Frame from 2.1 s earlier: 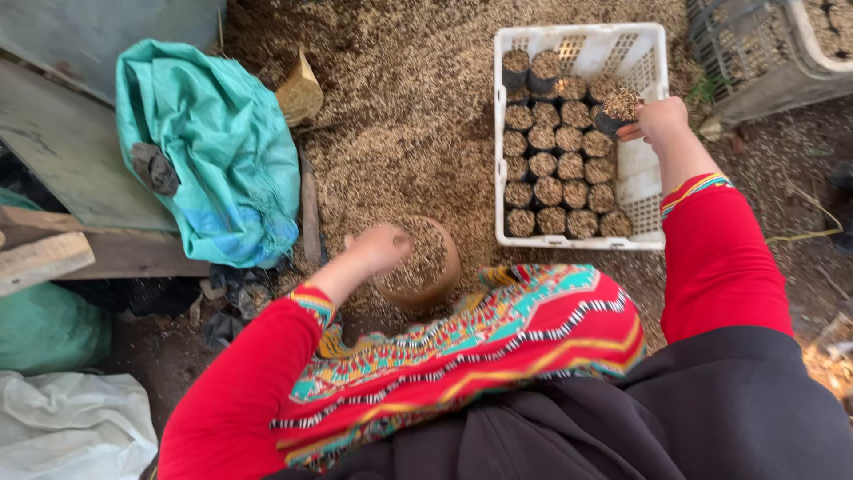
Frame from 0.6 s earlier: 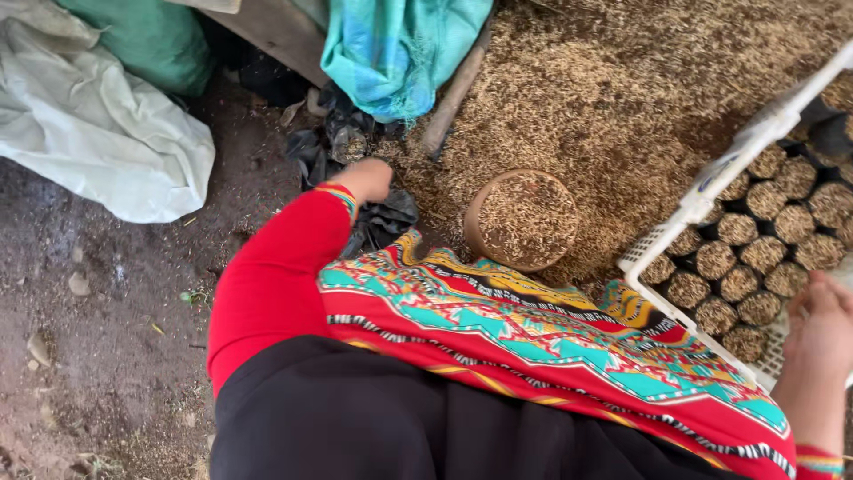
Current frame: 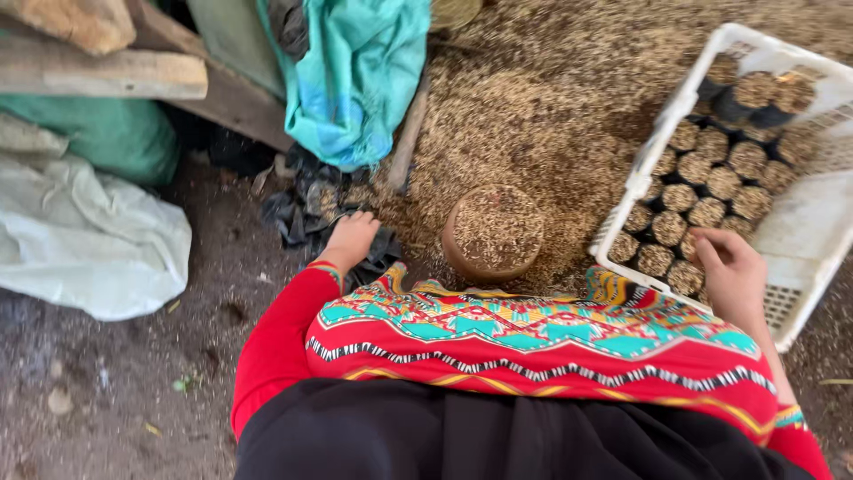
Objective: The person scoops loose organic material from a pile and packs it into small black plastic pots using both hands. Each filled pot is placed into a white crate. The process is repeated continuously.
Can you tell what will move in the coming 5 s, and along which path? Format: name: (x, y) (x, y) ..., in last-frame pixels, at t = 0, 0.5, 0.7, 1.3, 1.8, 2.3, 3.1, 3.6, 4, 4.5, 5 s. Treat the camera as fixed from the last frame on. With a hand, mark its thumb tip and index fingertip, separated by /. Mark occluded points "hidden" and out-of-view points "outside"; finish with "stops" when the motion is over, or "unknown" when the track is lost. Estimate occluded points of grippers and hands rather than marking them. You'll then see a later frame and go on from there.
small black plastic pot: hidden (444, 129) (512, 169) (550, 160) (529, 97) (534, 125) (467, 142) (471, 194) (485, 182) stops
left hand: (367, 237)/(373, 229) (426, 142)/(409, 138) (491, 164)/(476, 163) (517, 178)/(503, 174) (491, 94)/(496, 109) (535, 94)/(523, 90) (448, 151)/(461, 142) (455, 180)/(462, 181) (470, 184)/(488, 166) (479, 189)/(485, 170) (482, 194)/(486, 167)
right hand: (701, 241)/(696, 233) (608, 198)/(593, 178) (543, 191)/(548, 147) (566, 138)/(571, 130) (553, 111)/(552, 95) (543, 160)/(547, 154) (479, 171)/(476, 161) (497, 120)/(500, 113) (491, 177)/(489, 164) (484, 162)/(482, 149) (516, 164)/(503, 165)

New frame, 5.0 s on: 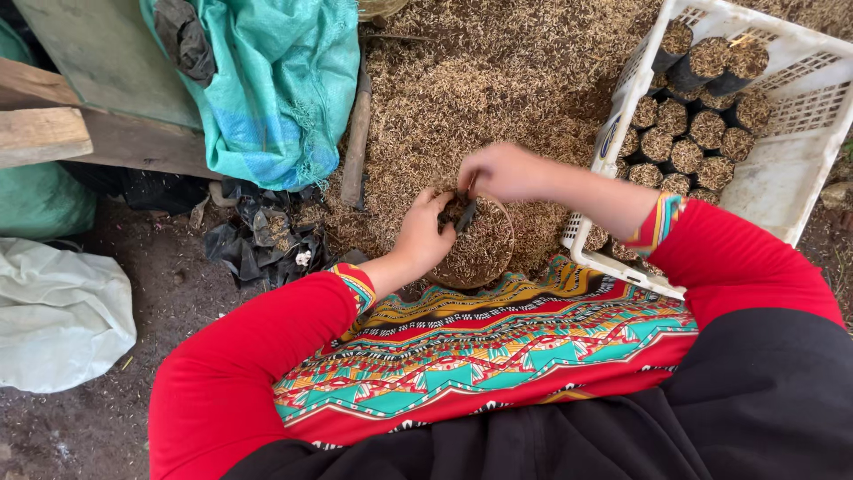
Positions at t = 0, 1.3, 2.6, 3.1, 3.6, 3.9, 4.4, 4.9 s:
left hand: (449, 225)/(450, 193) (439, 218)/(446, 200) (442, 218)/(450, 203) (435, 222)/(451, 200) (442, 220)/(450, 195) (447, 240)/(454, 229) (445, 216)/(431, 208) (435, 217)/(434, 223)
right hand: (483, 187)/(469, 189) (464, 223)/(446, 206) (464, 220)/(448, 193) (474, 226)/(467, 219) (498, 172)/(484, 179) (530, 251)/(523, 194) (525, 203)/(515, 189) (463, 220)/(446, 200)

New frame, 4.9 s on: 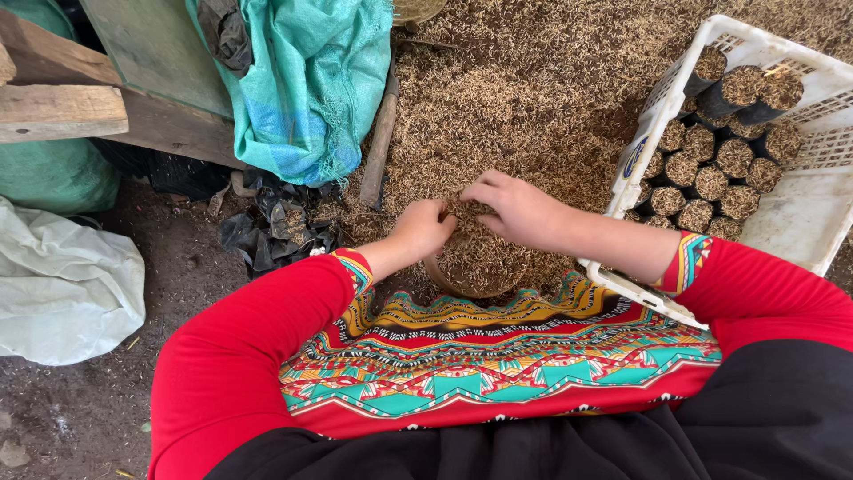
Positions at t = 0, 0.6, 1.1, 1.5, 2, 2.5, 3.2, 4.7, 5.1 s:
left hand: (451, 219)/(449, 225) (458, 225)/(455, 246) (452, 221)/(462, 240) (455, 219)/(460, 245) (454, 221)/(461, 243) (462, 204)/(446, 201) (458, 210)/(457, 219) (460, 228)/(464, 247) (471, 228)/(456, 244)
right hand: (479, 224)/(464, 202) (485, 224)/(470, 204) (477, 235)/(464, 216) (484, 229)/(470, 223) (488, 228)/(467, 217) (518, 192)/(518, 176) (489, 199)/(471, 185) (492, 242)/(470, 223) (480, 216)/(469, 207)

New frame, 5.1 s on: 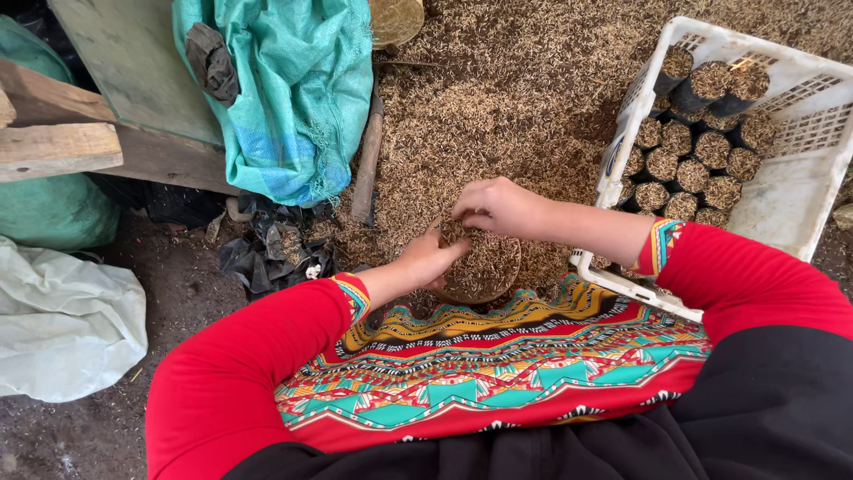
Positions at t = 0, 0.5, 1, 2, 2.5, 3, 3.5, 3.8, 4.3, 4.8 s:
small black plastic pot: (457, 233) (445, 228) (453, 231) (449, 230) (453, 228) (458, 222) (459, 214) (458, 212) (637, 77) (791, 111)
left hand: (460, 241)/(446, 257) (450, 236)/(451, 249) (446, 234)/(433, 247) (442, 232)/(439, 239) (445, 234)/(447, 223) (449, 245)/(453, 221) (453, 215)/(450, 202) (450, 211)/(450, 210) (398, 221)/(404, 205) (381, 237)/(390, 228)
right hand: (467, 229)/(456, 221) (475, 241)/(456, 233) (494, 236)/(491, 228) (470, 230)/(450, 223) (484, 256)/(469, 246) (485, 235)/(463, 223) (458, 214)/(455, 205) (457, 213)/(453, 203) (673, 80)/(654, 87) (831, 95)/(809, 107)

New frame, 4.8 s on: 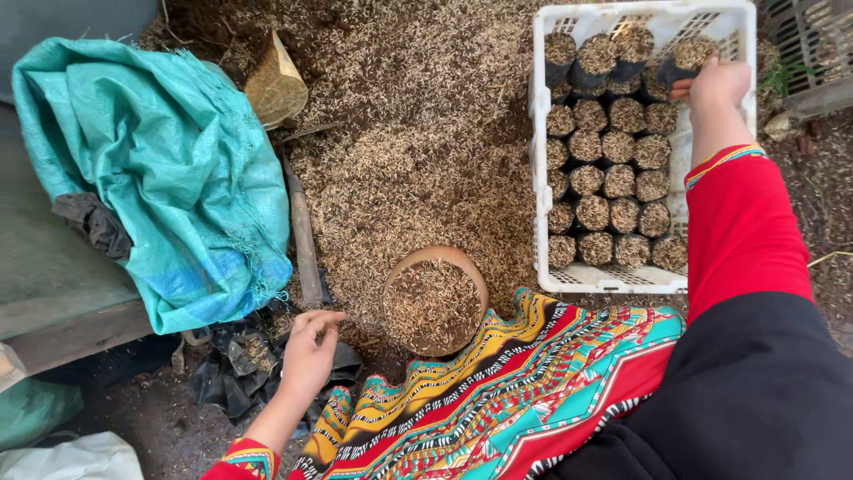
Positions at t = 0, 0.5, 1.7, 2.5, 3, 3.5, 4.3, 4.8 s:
small black plastic pot: (689, 61) (672, 54) hidden hidden (663, 65) stops
small black plastic pot: hidden hidden hidden (221, 362) (391, 337) (388, 268) (382, 242) (379, 229)
left hand: (334, 328)/(341, 316) (332, 337)/(340, 326) (281, 360)/(280, 354) (194, 342)/(197, 353) (365, 302)/(352, 309) (369, 277)/(345, 278) (358, 258)/(352, 250) (365, 269)/(373, 256)
right hand: (715, 41)/(701, 57) (694, 38)/(690, 56) (569, 144)/(572, 143) (429, 290)/(422, 285) (393, 345)/(407, 292) (413, 261)/(404, 239) (388, 244)/(394, 227) (385, 228)/(391, 218)

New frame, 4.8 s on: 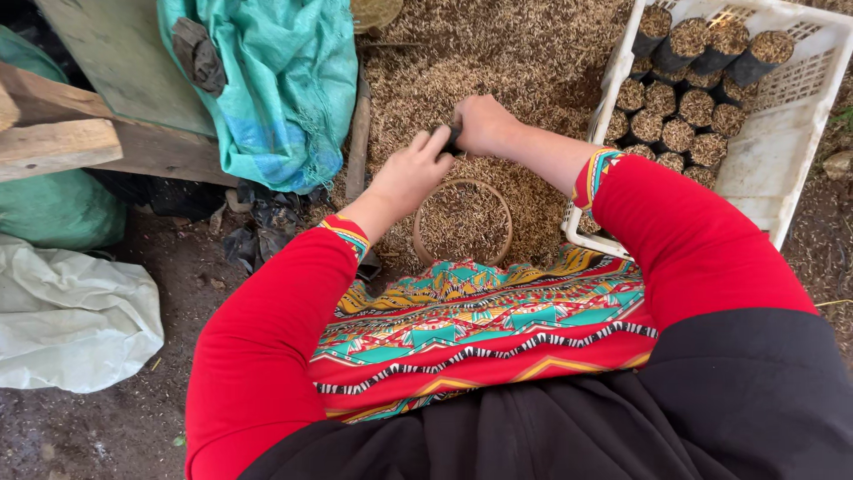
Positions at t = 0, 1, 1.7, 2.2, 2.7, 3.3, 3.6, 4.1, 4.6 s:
small black plastic pot: (452, 139) (460, 204) (468, 208) (460, 203) (464, 205) (454, 196) (450, 197) (456, 203) (459, 206)
left hand: (430, 170)/(442, 158) (440, 206)/(457, 190) (451, 209)/(468, 197) (444, 211)/(458, 200) (447, 201)/(461, 190) (443, 204)/(450, 192) stops
right hand: (455, 143)/(463, 136) (493, 174)/(477, 173) (538, 97)/(531, 97) (533, 117)/(546, 106) (493, 179)/(487, 160) (445, 187)/(439, 159) (472, 197)/(456, 199) (500, 182)/(516, 178) (465, 171)/(459, 170)

